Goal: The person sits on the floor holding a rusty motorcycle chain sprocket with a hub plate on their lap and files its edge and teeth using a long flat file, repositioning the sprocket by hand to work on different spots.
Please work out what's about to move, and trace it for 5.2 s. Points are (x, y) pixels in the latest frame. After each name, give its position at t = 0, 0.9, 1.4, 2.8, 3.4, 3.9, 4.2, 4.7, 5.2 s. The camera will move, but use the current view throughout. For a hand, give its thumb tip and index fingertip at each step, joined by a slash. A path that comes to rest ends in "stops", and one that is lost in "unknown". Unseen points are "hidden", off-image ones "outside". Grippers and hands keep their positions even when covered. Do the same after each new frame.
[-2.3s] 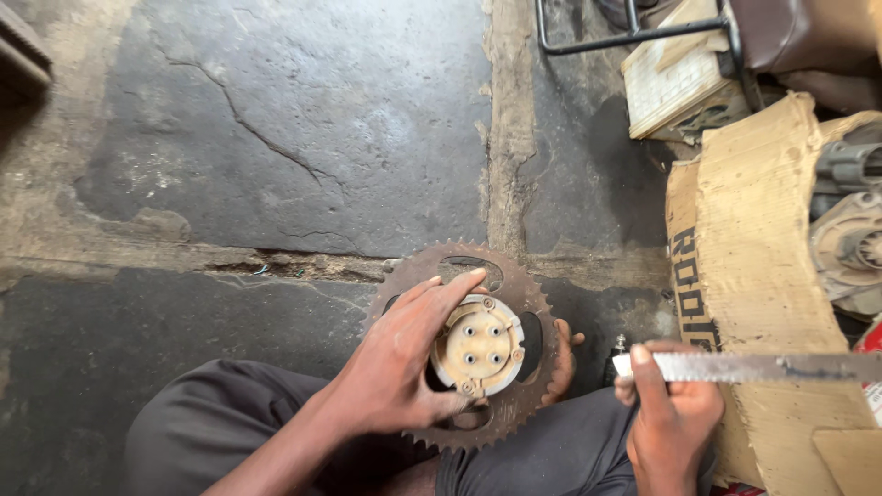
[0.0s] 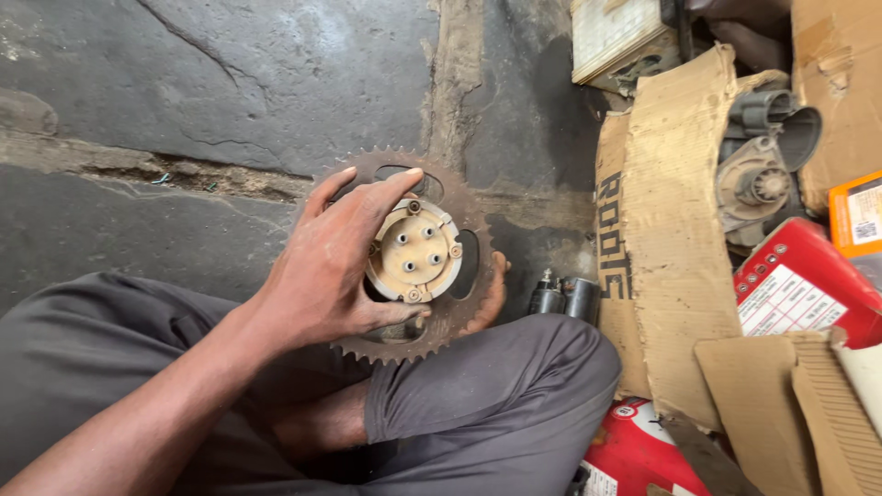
long flat serrated file blade with yellow tip: hidden (654, 259) (651, 245) (644, 294) (657, 253) (661, 233) (675, 185) (684, 212) (698, 200)
left hand: (420, 314)/(410, 175) (399, 303)/(416, 159) (436, 305)/(414, 154) (414, 295)/(427, 182) (419, 293)/(431, 182) (424, 290)/(432, 182) (425, 291)/(432, 181) (430, 294)/(432, 177) (437, 286)/(425, 176)

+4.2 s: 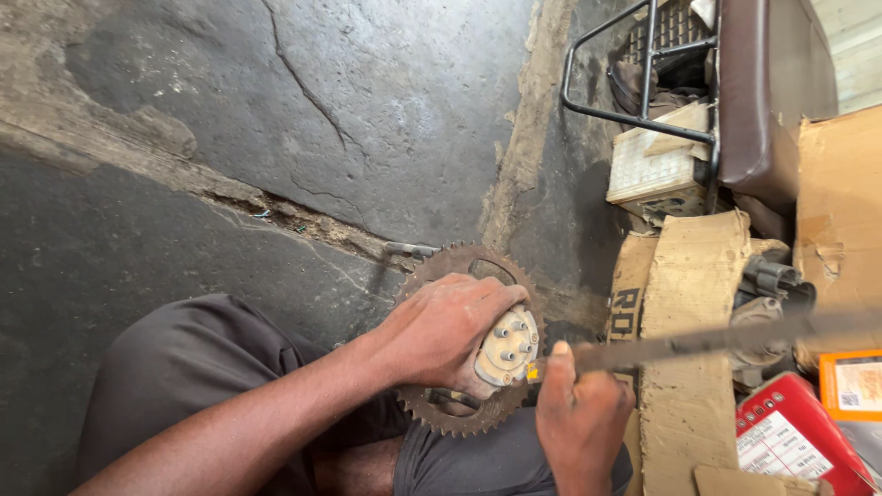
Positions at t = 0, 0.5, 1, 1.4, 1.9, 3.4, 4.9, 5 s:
long flat serrated file blade with yellow tip: (714, 342) (719, 366) (731, 358) (741, 383) (746, 437) (595, 418) (654, 416) (648, 431)
left hand: (494, 383)/(521, 293) (496, 386)/(521, 290) (501, 380)/(517, 289) (503, 355)/(512, 287) (498, 383)/(512, 292) (490, 389)/(509, 290) (477, 396)/(502, 296) (476, 398)/(503, 294)
right hand: (559, 349)/(559, 376) (561, 349)/(563, 383) (570, 349)/(571, 397) (576, 352)/(572, 399) (616, 377)/(588, 390) (566, 388)/(563, 379) (527, 381)/(507, 380) (531, 374)/(509, 385)

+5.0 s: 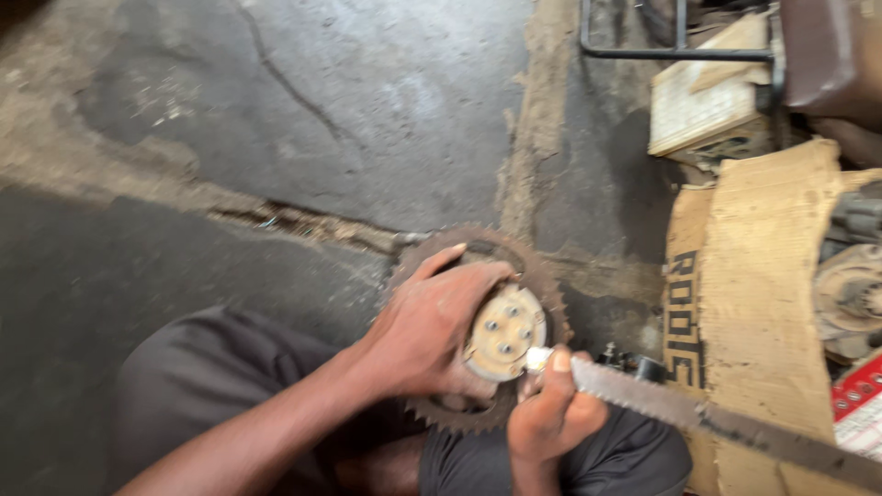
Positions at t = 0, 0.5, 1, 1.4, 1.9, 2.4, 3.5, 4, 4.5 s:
long flat serrated file blade with yellow tip: (710, 417) (658, 369) (617, 360) (596, 351) (661, 369) (686, 394) (729, 402) (732, 397) (678, 442)
left hand: (491, 388)/(509, 270) (501, 378)/(512, 269) (508, 369)/(511, 271) (515, 376)/(508, 270) (511, 385)/(508, 273) (499, 383)/(508, 274) (479, 398)/(535, 259) (482, 390)/(532, 256) (492, 382)/(525, 250)
right hand: (562, 357)/(538, 370) (562, 335)/(548, 363) (555, 338)/(540, 365) (565, 338)/(555, 360) (560, 351)/(538, 370) (556, 361)/(538, 369) (523, 370)/(525, 378) (529, 365)/(532, 380) (635, 396)/(610, 390)

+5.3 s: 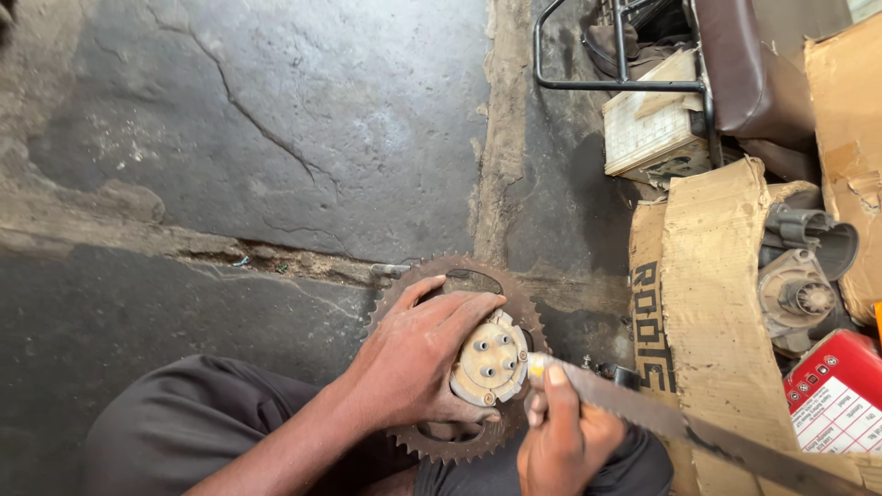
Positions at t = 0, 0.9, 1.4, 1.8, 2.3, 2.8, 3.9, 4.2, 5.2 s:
long flat serrated file blade with yellow tip: (696, 431) (599, 400) (669, 470) (628, 425) (662, 367) (670, 369) (639, 380) (595, 376) (553, 390)
left hand: (487, 424)/(497, 297) (489, 414)/(491, 284) (488, 394)/(493, 273) (490, 392)/(487, 276) (482, 393)/(492, 289) (493, 408)/(495, 283) (486, 405)/(493, 287) stops
right hand: (556, 377)/(545, 375) (528, 356)/(538, 347) (542, 342)/(549, 327) (547, 335)/(549, 321) (554, 314)/(551, 304) (536, 334)/(539, 320) (527, 334)/(533, 329) (526, 335)/(535, 330) (522, 348)/(524, 339)

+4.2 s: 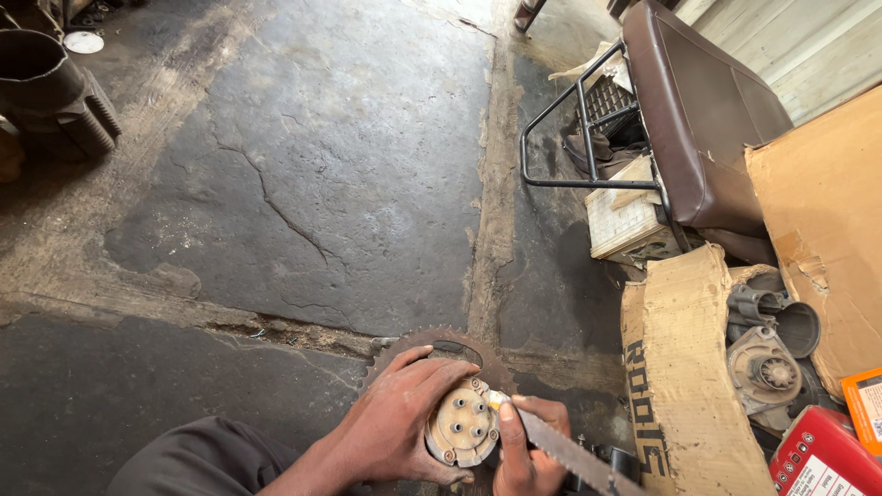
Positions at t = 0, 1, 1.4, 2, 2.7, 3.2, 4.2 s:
long flat serrated file blade with yellow tip: (576, 457) (535, 471) (625, 466) (601, 473) (529, 477) (536, 474) (573, 486)
right hand: (509, 413)/(518, 408) (505, 426)/(507, 418) (525, 409)/(524, 394) (510, 411)/(512, 395) (500, 432)/(507, 416) (505, 432)/(509, 415) (506, 423)/(510, 403)

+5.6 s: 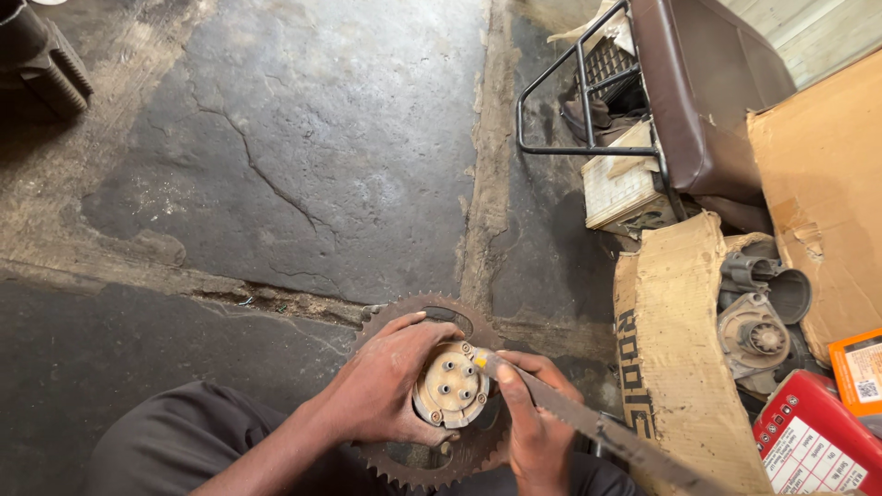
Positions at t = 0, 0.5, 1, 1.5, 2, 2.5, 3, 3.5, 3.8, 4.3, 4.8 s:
long flat serrated file blade with yellow tip: (606, 433) (672, 412) (643, 288) (617, 342) (619, 361) (659, 408) (636, 369) (657, 380) (665, 392) (669, 419) (672, 437)
right hand: (509, 372)/(507, 359) (493, 357)/(494, 348) (515, 345)/(526, 337) (514, 353)/(511, 354) (523, 360)/(517, 363) (553, 381)/(553, 371) (514, 392)/(507, 396) (506, 394)/(499, 410) (508, 396)/(500, 412) (514, 395)/(506, 414) (518, 388)/(504, 403)

